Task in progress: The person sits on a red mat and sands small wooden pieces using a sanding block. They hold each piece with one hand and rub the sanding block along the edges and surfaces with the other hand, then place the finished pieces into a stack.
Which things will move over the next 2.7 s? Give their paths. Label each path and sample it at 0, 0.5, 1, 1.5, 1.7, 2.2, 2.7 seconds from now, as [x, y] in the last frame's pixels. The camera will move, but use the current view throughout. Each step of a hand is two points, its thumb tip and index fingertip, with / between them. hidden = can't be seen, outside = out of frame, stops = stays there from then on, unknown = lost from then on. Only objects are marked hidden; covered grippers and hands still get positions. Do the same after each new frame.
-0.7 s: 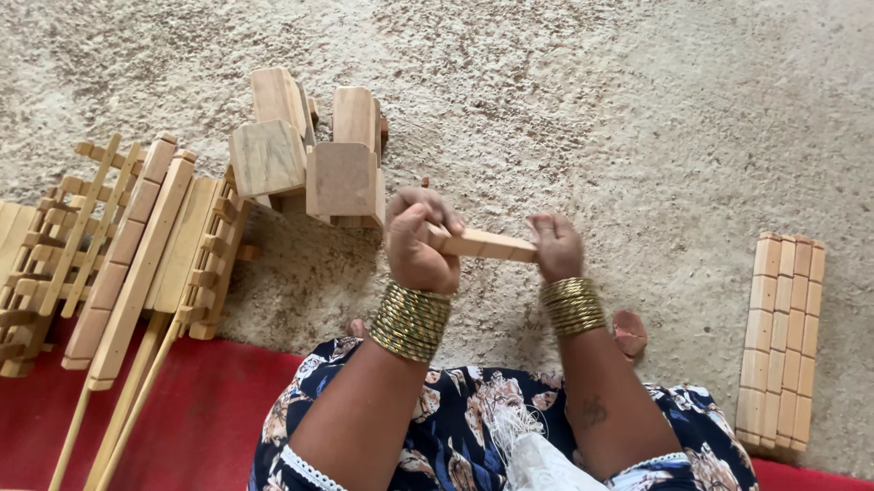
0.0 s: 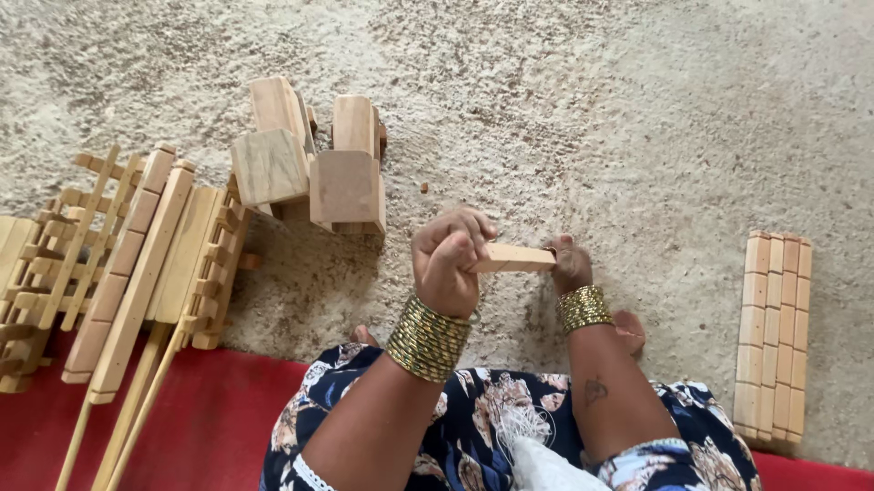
long grooved wooden stick: [508, 258] [486, 250] [503, 261] [470, 229] [443, 216] [400, 220] [422, 228]
left hand: [464, 226]/[461, 261] [447, 216]/[463, 232] [459, 232]/[464, 239] [378, 203]/[422, 202] [418, 212]/[461, 210] [350, 224]/[405, 212] [371, 220]/[429, 220]
right hand: [560, 225]/[534, 249] [535, 230]/[520, 250] [504, 252]/[493, 257] [587, 233]/[573, 257] [540, 243]/[540, 268] [520, 237]/[518, 246] [517, 242]/[517, 258]

